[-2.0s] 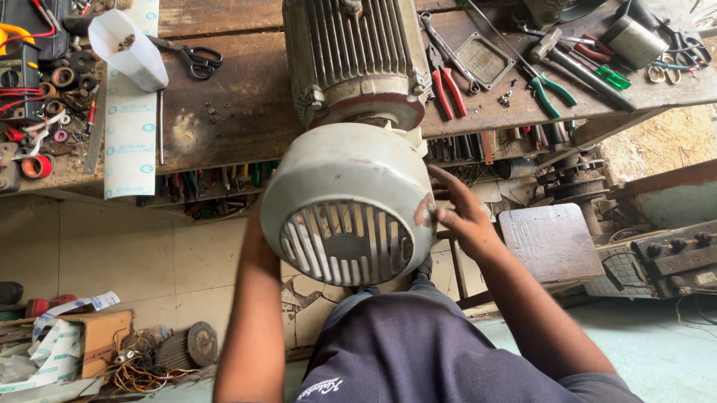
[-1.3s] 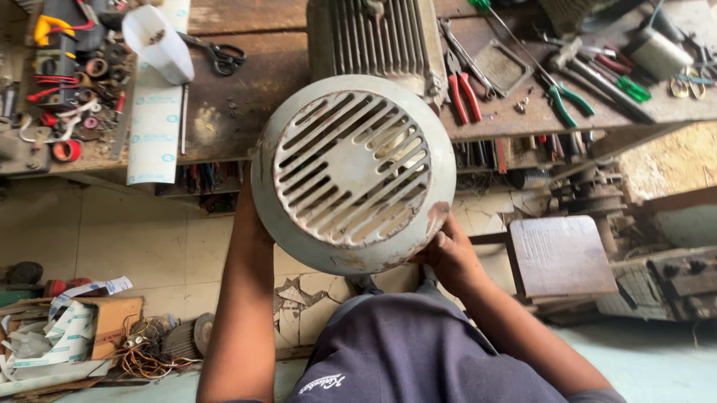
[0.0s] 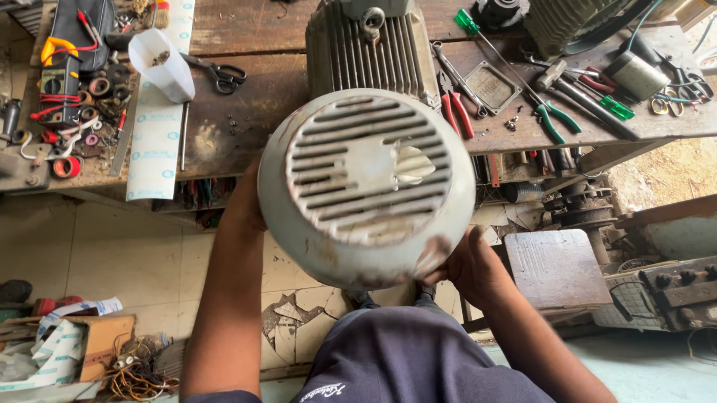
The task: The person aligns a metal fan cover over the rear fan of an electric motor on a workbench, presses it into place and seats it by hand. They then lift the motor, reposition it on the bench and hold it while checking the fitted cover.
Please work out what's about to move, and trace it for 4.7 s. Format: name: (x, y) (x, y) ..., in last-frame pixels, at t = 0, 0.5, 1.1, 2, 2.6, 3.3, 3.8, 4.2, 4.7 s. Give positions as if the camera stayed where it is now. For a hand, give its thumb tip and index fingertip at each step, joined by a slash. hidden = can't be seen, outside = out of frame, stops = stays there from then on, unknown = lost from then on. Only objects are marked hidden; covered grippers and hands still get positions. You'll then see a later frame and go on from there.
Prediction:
grey metal fan cover: (366, 188) (377, 232) (384, 160) (379, 160) (385, 148) (396, 134) (394, 138) (386, 139) (385, 140)
small metal screw: hidden hidden hidden hidden hidden (512, 123) (436, 134) (430, 133) (430, 127)
left hand: (270, 138)/(305, 139) (319, 180)/(323, 183) (307, 104)/(305, 108) (309, 108)/(304, 109) (380, 195)/(359, 124) (405, 174)/(381, 117) (399, 180)/(375, 120) (394, 181)/(369, 123) (395, 180)/(369, 126)
right hand: (480, 229)/(424, 227) (461, 210)/(418, 209) (464, 131)/(423, 135) (452, 129)/(418, 137) (466, 155)/(467, 150) (504, 122)/(506, 116) (444, 135)/(439, 129) (440, 132)/(431, 132) (437, 129)/(432, 124)

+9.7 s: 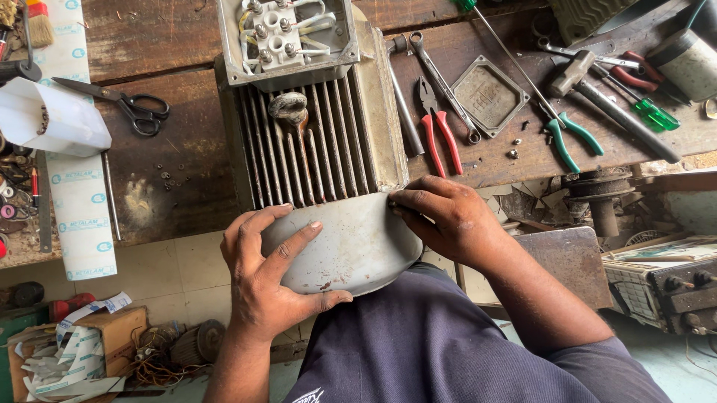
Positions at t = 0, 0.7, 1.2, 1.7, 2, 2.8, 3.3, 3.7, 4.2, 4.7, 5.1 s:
left hand: (354, 303)/(318, 230) (354, 300)/(320, 228) (358, 299)/(322, 228) (359, 299)/(322, 227) (358, 299)/(323, 227) (362, 298)/(324, 226) (364, 287)/(337, 222) (374, 219)/(374, 189) (387, 299)/(376, 194) (387, 293)/(373, 194) (390, 294)/(376, 191)
right hand: (401, 217)/(394, 196) (407, 208)/(400, 191) (412, 212)/(403, 188) (406, 215)/(399, 195) (415, 221)/(402, 194) (404, 201)/(416, 193) (410, 207)/(402, 193) (402, 210)/(394, 194) (397, 213)/(391, 195) (399, 212)/(398, 194) (401, 210)/(403, 198)

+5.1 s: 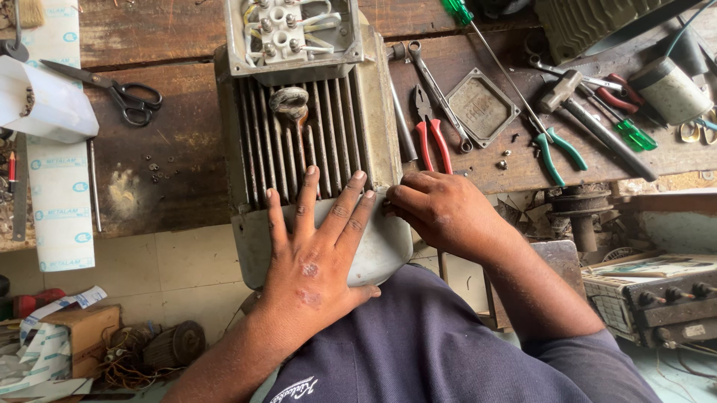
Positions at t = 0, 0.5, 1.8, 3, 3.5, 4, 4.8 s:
left hand: (379, 296)/(370, 192) (379, 295)/(371, 192) (382, 297)/(372, 202) (387, 296)/(371, 207) (385, 293)/(371, 202) (386, 290)/(369, 206) (381, 294)/(365, 211)

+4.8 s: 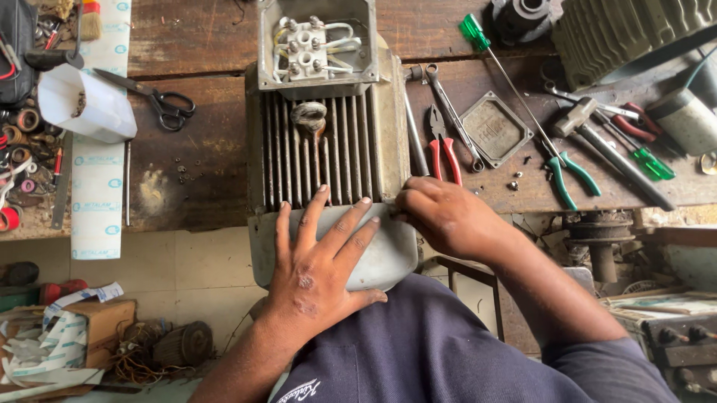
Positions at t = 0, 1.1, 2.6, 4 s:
right hand: (402, 221)/(407, 209) (388, 223)/(389, 209) (400, 230)/(398, 216) (397, 233)/(396, 213)

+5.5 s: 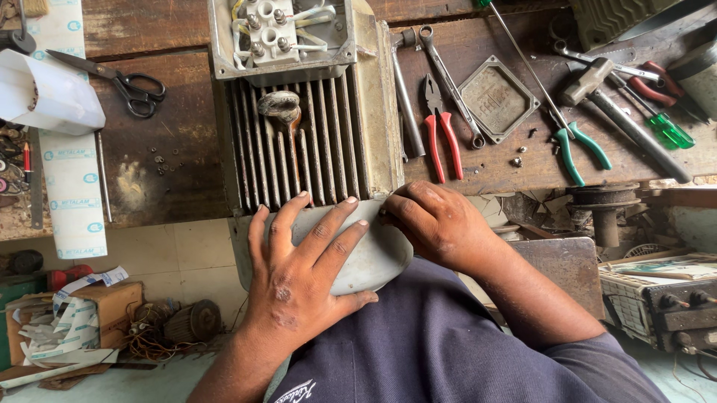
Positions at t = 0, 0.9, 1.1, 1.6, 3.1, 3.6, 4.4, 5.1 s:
left hand: (373, 304)/(359, 227) (375, 303)/(359, 226) (374, 302)/(360, 225) (372, 305)/(358, 229) (375, 303)/(360, 227) (375, 301)/(359, 225) (373, 301)/(359, 224) (392, 223)/(376, 201)
right hand: (393, 222)/(388, 203) (399, 225)/(395, 205) (396, 224)/(388, 204) (395, 227)/(385, 206) (390, 222)/(389, 200) (375, 208)/(396, 204) (389, 213)/(389, 196) (479, 202)/(493, 201)

